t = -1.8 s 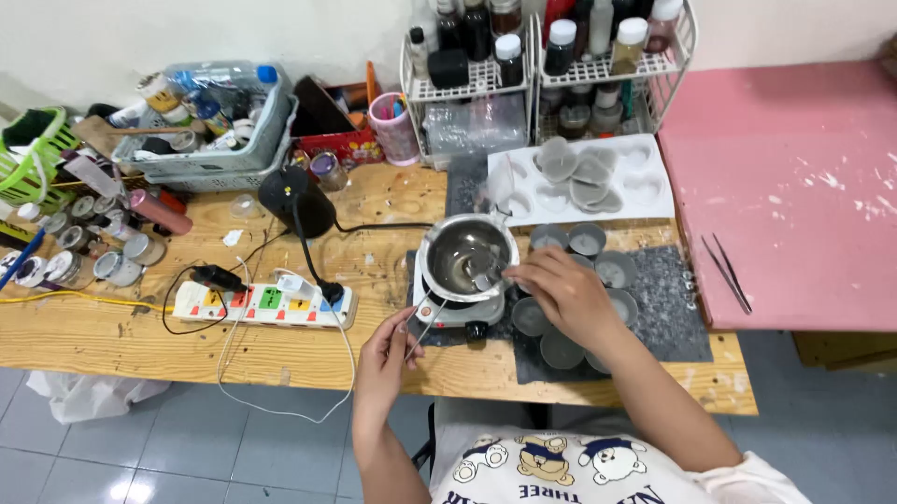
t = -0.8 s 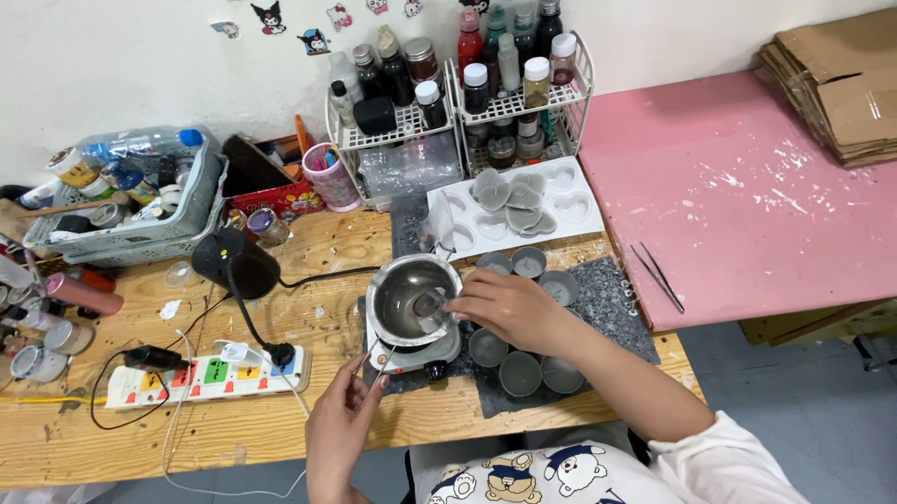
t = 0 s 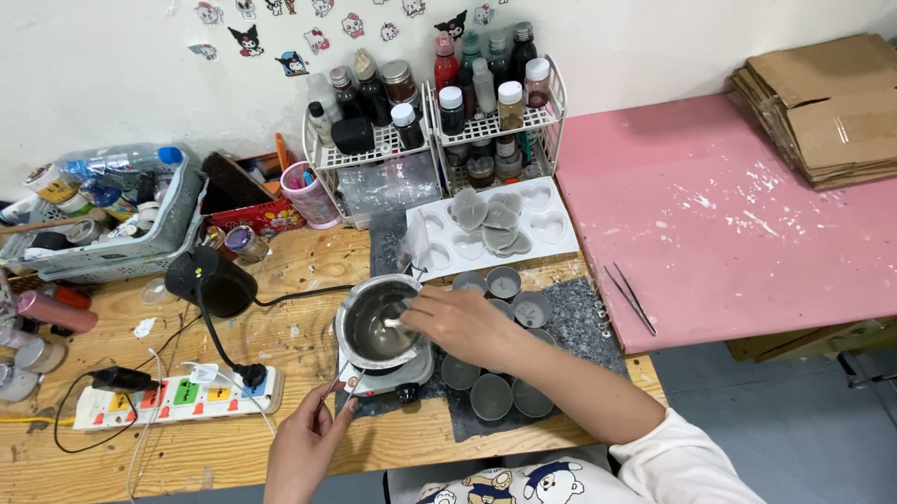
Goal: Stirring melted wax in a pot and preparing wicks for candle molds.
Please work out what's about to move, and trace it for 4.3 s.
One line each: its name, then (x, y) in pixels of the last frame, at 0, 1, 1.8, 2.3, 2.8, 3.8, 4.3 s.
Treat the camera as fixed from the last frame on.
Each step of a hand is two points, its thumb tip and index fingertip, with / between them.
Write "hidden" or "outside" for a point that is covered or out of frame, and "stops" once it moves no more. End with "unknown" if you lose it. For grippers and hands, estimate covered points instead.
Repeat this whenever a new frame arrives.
metal spoon: (402, 311) (399, 324) (409, 322) (404, 332) stops
left hand: (354, 406)/(339, 390) (347, 413)/(338, 396) (350, 410)/(339, 398) (354, 410)/(341, 399) (356, 412)/(344, 400) (356, 411)/(344, 401) (350, 414)/(341, 410)
right hand: (424, 327)/(407, 317) (420, 315)/(417, 312) (417, 316)/(418, 312) (415, 326)/(415, 320) (418, 323)/(417, 320) (415, 336)/(415, 328) (430, 346)/(422, 331)

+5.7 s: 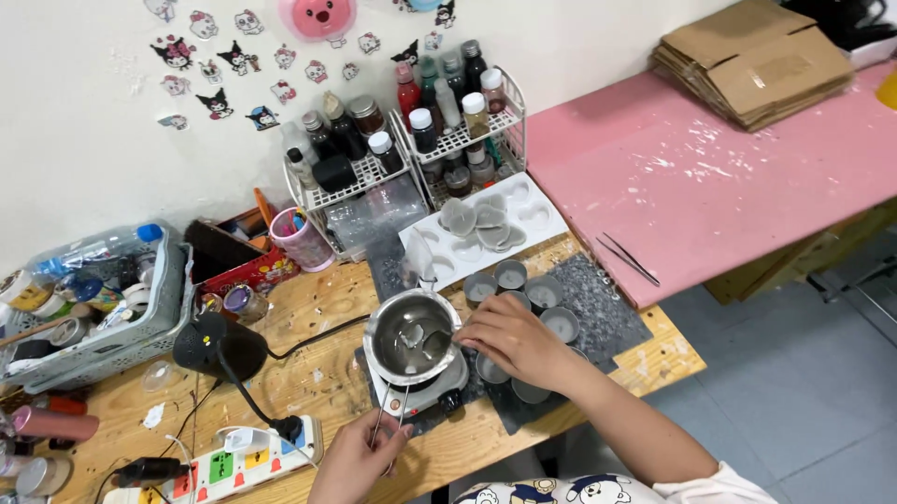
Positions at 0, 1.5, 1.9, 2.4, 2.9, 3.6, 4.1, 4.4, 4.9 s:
metal spoon: (446, 340) (438, 327) (439, 324) (434, 316) (441, 333) (438, 334) (425, 313) (440, 322) (442, 318)
left hand: (409, 433)/(399, 440) (457, 397)/(467, 410) (462, 399)/(471, 415) (460, 397)/(469, 414) stops
right hand: (465, 347)/(459, 338) (461, 328)/(455, 321) (459, 326)/(454, 319) (453, 331)/(447, 320) (467, 317)/(457, 316) (458, 330)/(454, 324) (451, 324)/(441, 313) (457, 318)/(455, 315) (465, 311)/(456, 309)

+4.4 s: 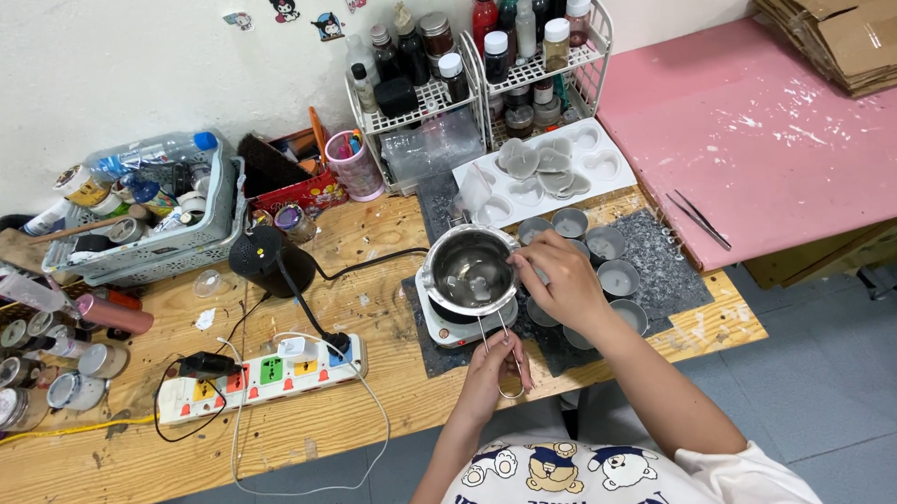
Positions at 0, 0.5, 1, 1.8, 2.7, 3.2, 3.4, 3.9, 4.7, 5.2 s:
left hand: (506, 337)/(517, 358) (507, 338)/(516, 357) (507, 338)/(517, 357) (511, 340)/(520, 361) (510, 341)/(518, 360) (505, 341)/(517, 361) (511, 340)/(524, 359) (524, 328)/(537, 339) stops
right hand: (520, 261)/(517, 258) (528, 254)/(519, 252) (525, 286)/(516, 274) (527, 256)/(521, 248) (523, 272)/(517, 269) (519, 278)/(515, 268) (518, 285)/(513, 273) (515, 286)/(503, 274) (520, 269)/(508, 257) (528, 248)/(518, 252)

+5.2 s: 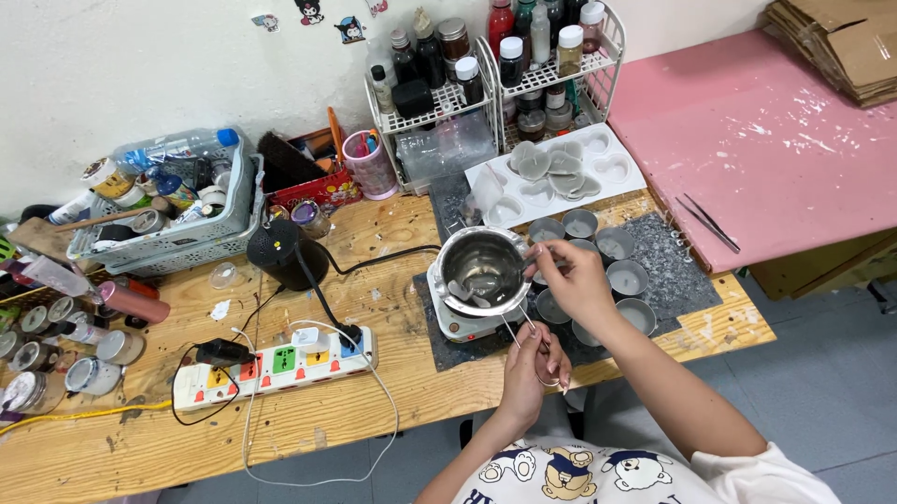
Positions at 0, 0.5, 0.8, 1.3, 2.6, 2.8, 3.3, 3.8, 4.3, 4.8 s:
metal spoon: (520, 269) (504, 263) (502, 272) (504, 283) (514, 263) (507, 264) (512, 279) (515, 255) (521, 266) (519, 258)
left hand: (533, 327)/(545, 342) (535, 329)/(547, 343) (534, 329)/(547, 342) (534, 329)/(547, 343) (529, 332)/(540, 348) (527, 334)/(538, 346) (520, 332)/(533, 349) (515, 331)/(526, 350) stops
right hand: (537, 251)/(527, 255) (531, 275)/(521, 264) (531, 286)/(518, 272) (523, 285)/(516, 277) (535, 263)/(526, 256) (530, 272)/(525, 263) (534, 270)/(526, 269) (547, 247)/(539, 242) (539, 257)/(530, 260) (544, 258)/(536, 252)

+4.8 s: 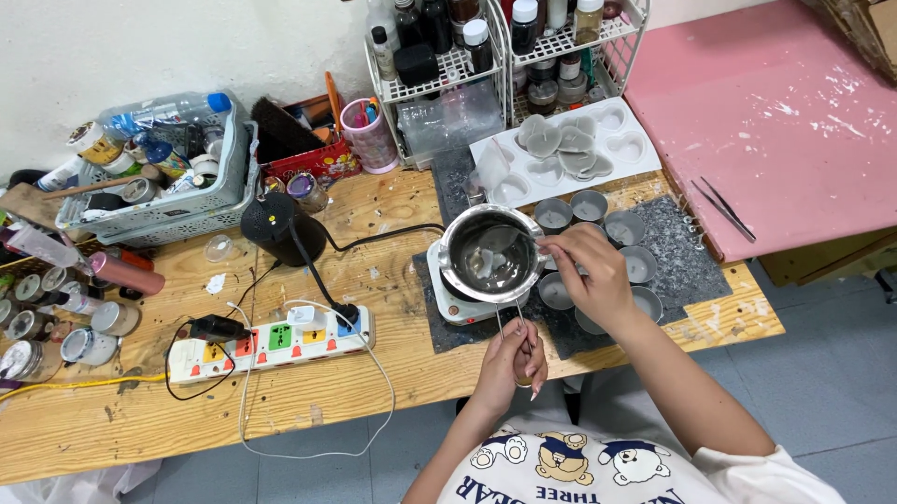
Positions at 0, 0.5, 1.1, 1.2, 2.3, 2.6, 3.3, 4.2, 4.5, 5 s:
metal spoon: (526, 246) (523, 259) (520, 265) (526, 251) (534, 245) (531, 251) (526, 249) (527, 259) (521, 245) (526, 252)
right hand: (551, 247)/(544, 240) (546, 268)/(543, 258) (542, 257)/(539, 255) (548, 243)/(540, 248) (565, 233)/(553, 234) (558, 251)/(550, 249) (554, 256)/(548, 248) (551, 259)/(549, 254) (539, 252)/(537, 242) (549, 238)/(538, 244)

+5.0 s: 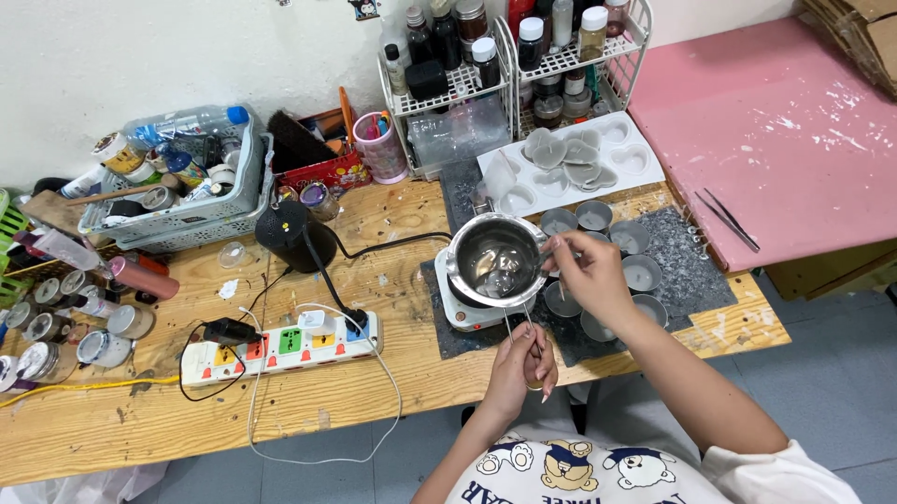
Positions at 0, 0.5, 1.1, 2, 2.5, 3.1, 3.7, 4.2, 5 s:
steel melting pot with wire handle: (498, 262) (498, 261) (492, 256) (492, 256) (488, 259) (479, 251) (485, 254) (489, 260) (489, 260)
metal spoon: (533, 258) (525, 240) (513, 246) (516, 264) (505, 265) (501, 260) (517, 245) (530, 252) (514, 242)
left hand: (529, 327)/(538, 346) (525, 327)/(536, 346) (492, 315)/(521, 339) (499, 315)/(530, 335) (447, 318)/(461, 299) (414, 286)/(432, 275) (497, 339)/(488, 323) (519, 345)/(508, 333) (518, 345)/(508, 335)
right hand: (555, 244)/(544, 250) (552, 256)/(544, 243) (549, 263)/(527, 255) (518, 256)/(522, 249) (498, 234)/(506, 230) (496, 249)/(490, 244) (539, 232)/(531, 230) (549, 239)/(546, 238) (537, 249)/(531, 239)

